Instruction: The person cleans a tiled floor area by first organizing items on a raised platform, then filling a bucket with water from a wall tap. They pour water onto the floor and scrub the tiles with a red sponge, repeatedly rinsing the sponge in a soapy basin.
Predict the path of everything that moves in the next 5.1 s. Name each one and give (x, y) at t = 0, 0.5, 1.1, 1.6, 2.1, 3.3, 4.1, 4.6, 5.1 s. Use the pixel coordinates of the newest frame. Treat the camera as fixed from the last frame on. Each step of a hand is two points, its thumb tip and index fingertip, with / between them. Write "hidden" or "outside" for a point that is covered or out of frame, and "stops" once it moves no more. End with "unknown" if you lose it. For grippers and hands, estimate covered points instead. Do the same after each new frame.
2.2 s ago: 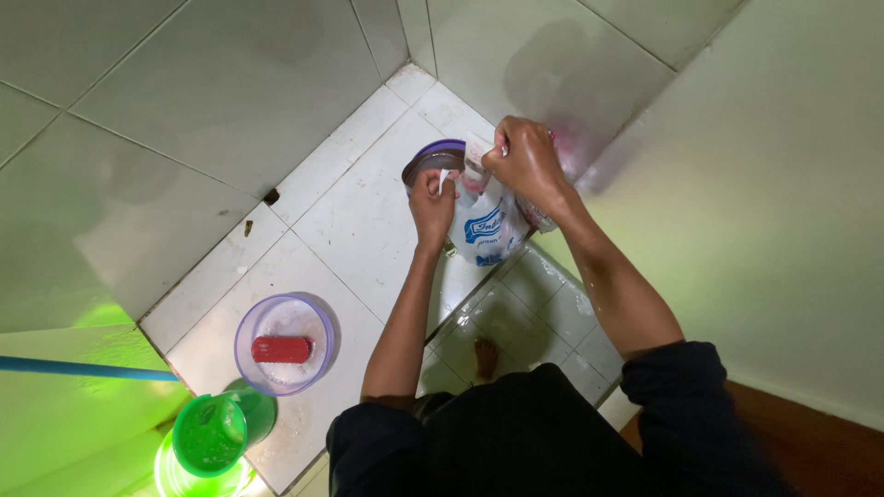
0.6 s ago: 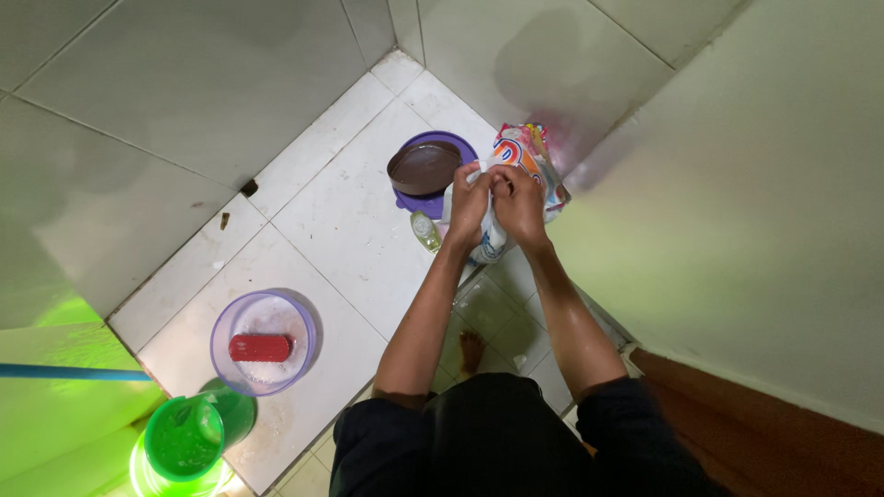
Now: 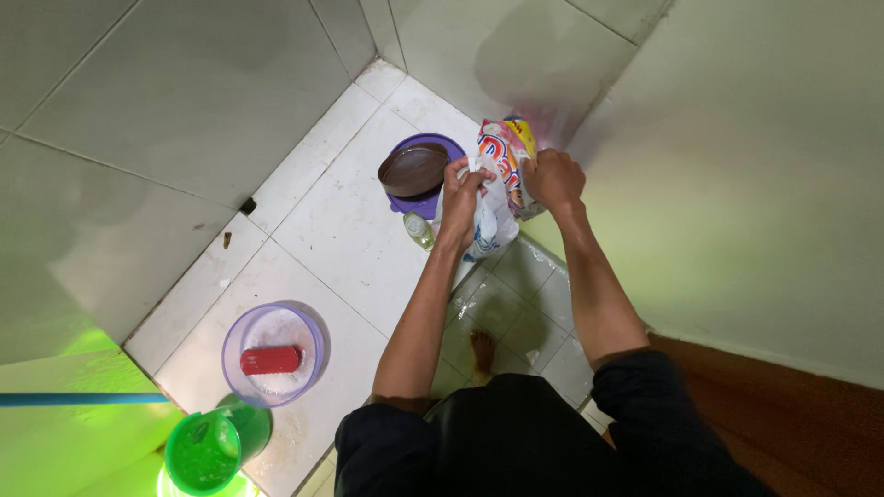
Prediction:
white plastic bag with blue print: (488, 215) (474, 222) (585, 359) (574, 450) (572, 441) (577, 449) stops
colourful detergent pouch: (508, 163) (533, 272) outside outside outside outside stops
small clear bottle of yellowish liquid: (418, 229) (418, 229) (418, 229) (418, 229) (418, 229) (418, 229) (418, 229) (418, 229) (327, 265)
left hand: (484, 173)/(474, 160) (485, 214)/(485, 202) (600, 391)/(608, 385) (605, 468)/(609, 469) (592, 459)/(595, 457) (548, 463)/(556, 459) (296, 296)/(308, 288) (301, 231)/(310, 236) (299, 253)/(312, 246)
right hand: (525, 160)/(540, 165) (536, 222)/(526, 222) (608, 448)/(588, 452) outside outside outside/(564, 496) (368, 316)/(372, 296) (375, 242)/(374, 252) (328, 279)/(337, 251)

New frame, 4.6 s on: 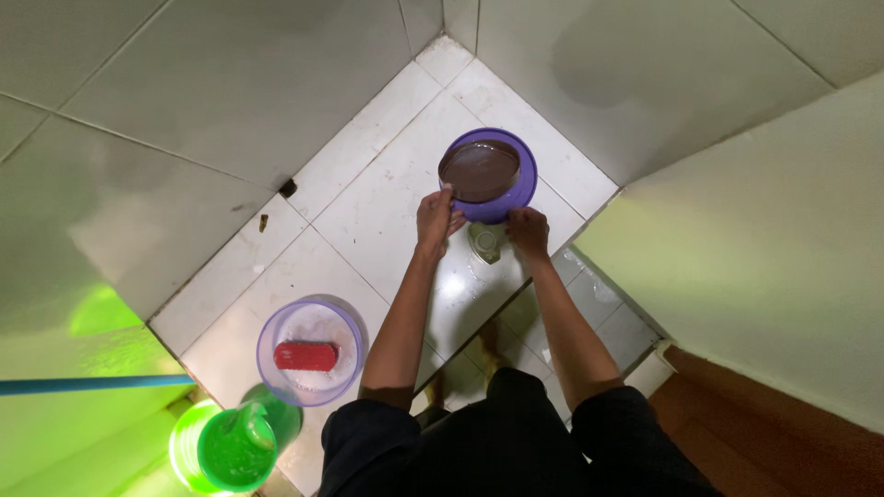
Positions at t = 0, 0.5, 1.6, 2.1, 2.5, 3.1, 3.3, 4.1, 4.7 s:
small clear bottle of yellowish liquid: (485, 242) (486, 229) (675, 454) (690, 477) (665, 431) (650, 427) (650, 427) (650, 427) hidden
translucent purple basin: (311, 352) (311, 352) (311, 352) (311, 352) (311, 352) (311, 352) (311, 352) (311, 352) (268, 365)
left hand: (448, 188)/(448, 195) (444, 213)/(453, 207) (658, 443)/(670, 439) (672, 435)/(678, 433) (652, 416)/(660, 413) (644, 431)/(651, 426) (623, 445)/(630, 440) (184, 412)/(223, 380) outside
right hand: (515, 211)/(510, 223) (477, 244)/(491, 214) outside outside (693, 449)/(705, 452) (694, 474)/(723, 485) (655, 481)/(670, 483) (311, 386)/(320, 362) (199, 462)/(189, 418)

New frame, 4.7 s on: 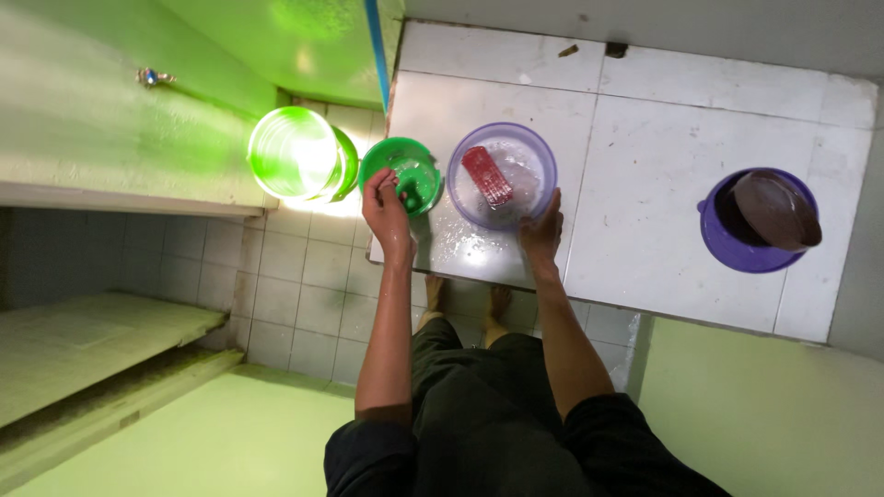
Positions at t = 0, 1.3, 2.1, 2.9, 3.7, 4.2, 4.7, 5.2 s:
green plastic dipper with broken rim: (402, 177) (427, 181) (424, 159) (395, 153) (271, 166) (227, 150) (233, 132) (257, 135)
translucent purple basin: (501, 175) (500, 206) (500, 206) (500, 206) (500, 206) hidden hidden hidden
red scrub brush: (486, 175) (514, 187) (497, 213) (467, 205) (467, 205) hidden hidden hidden
metal tap with blue handle: (153, 77) (153, 77) (153, 77) (153, 77) (153, 77) (151, 132) (103, 113) (60, 98)
left hand: (387, 184)/(390, 172) (398, 201)/(385, 173) (396, 192)/(388, 178) (344, 224)/(348, 216) (189, 179)/(199, 181) (185, 137)/(194, 156) (177, 125)/(201, 143) (194, 132)/(206, 149)
right hand: (528, 214)/(560, 188) (487, 208)/(499, 177) (470, 229)/(478, 211) (403, 178)/(394, 192) (281, 185)/(284, 178) (235, 161)/(242, 148) (237, 143)/(250, 136) (262, 154)/(261, 154)

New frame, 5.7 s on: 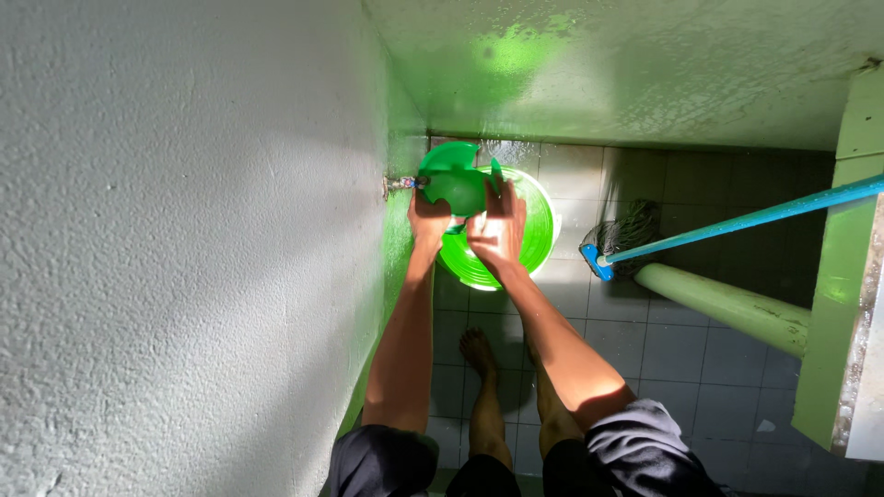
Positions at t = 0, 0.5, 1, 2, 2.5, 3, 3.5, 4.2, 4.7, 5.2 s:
green plastic dipper with broken rim: (459, 182) (461, 215) (454, 191) (440, 190) (445, 197) (475, 218) (456, 192) (448, 190) (448, 206) (457, 198)
left hand: (442, 195)/(430, 180) (439, 189)/(439, 200) (435, 205)/(435, 202) (417, 198)/(405, 211) (414, 205)/(424, 206) (442, 207)/(457, 209) (423, 204)/(428, 207) (415, 206)/(428, 209) (430, 181)/(404, 194) (415, 199)/(423, 194)
right hand: (471, 218)/(481, 191) (475, 208)/(466, 203) (467, 176)/(464, 175) (452, 212)/(452, 213) (468, 229)/(462, 225) (454, 214)/(459, 194) (464, 187)/(484, 161) (475, 212)/(470, 205) (444, 239)/(442, 233) (465, 248)/(449, 242)

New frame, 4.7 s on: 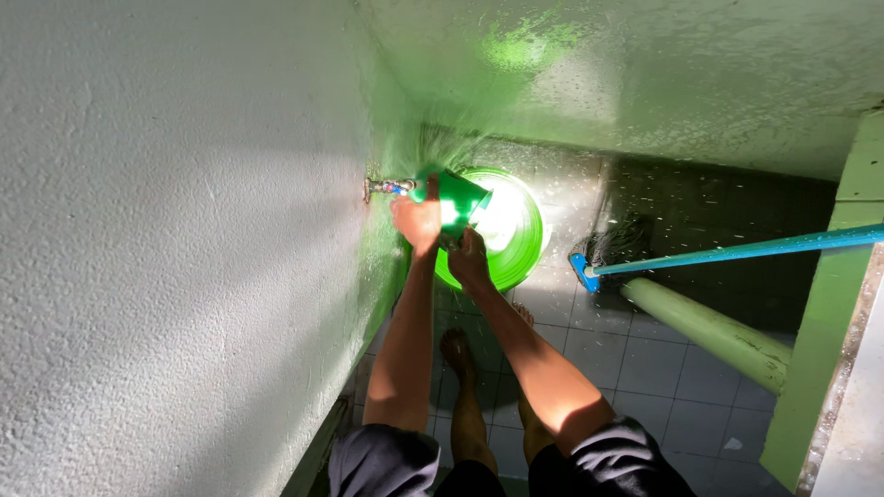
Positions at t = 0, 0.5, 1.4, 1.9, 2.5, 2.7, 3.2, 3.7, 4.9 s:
green plastic dipper with broken rim: (453, 203) (462, 195) (449, 198) (447, 203) (461, 214) (458, 222) (440, 207) (463, 199) (441, 186)
left hand: (436, 177)/(410, 188) (420, 194)/(428, 190) (433, 228)/(430, 204) (437, 232)/(439, 226) (435, 214)/(430, 209) (434, 230)/(423, 223) (423, 230)/(430, 220) (436, 226)/(424, 223) (405, 193)/(408, 193)
right hand: (446, 236)/(445, 230) (467, 246)/(451, 239) (483, 237)/(471, 237) (484, 237)/(475, 242) (495, 251)/(479, 245) (500, 258)/(477, 253) (480, 222)/(484, 180) (480, 229)/(481, 197) (457, 230)/(461, 178)

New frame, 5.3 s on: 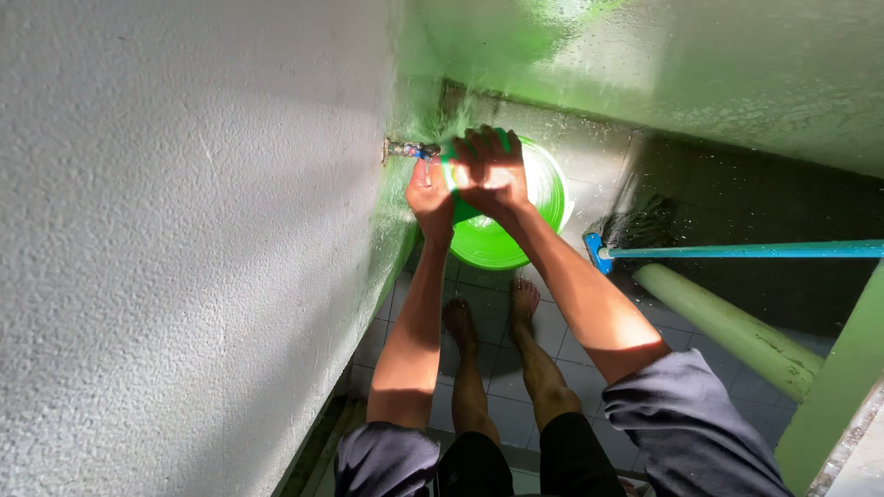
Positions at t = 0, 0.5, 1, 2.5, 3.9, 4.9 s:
green plastic dipper with broken rim: (478, 177) (476, 168) (467, 180) (459, 183) (795, 368) outside
left hand: (440, 161)/(445, 158) (432, 171)/(438, 169) (423, 162)/(438, 155) (428, 189)/(427, 169) (754, 394)/(768, 344) (835, 291)/(836, 271)
right hand: (455, 165)/(457, 139) (528, 162)/(497, 159) (493, 207)/(499, 161) (493, 187)/(476, 183) (787, 395)/(813, 374) (845, 338)/(833, 323)

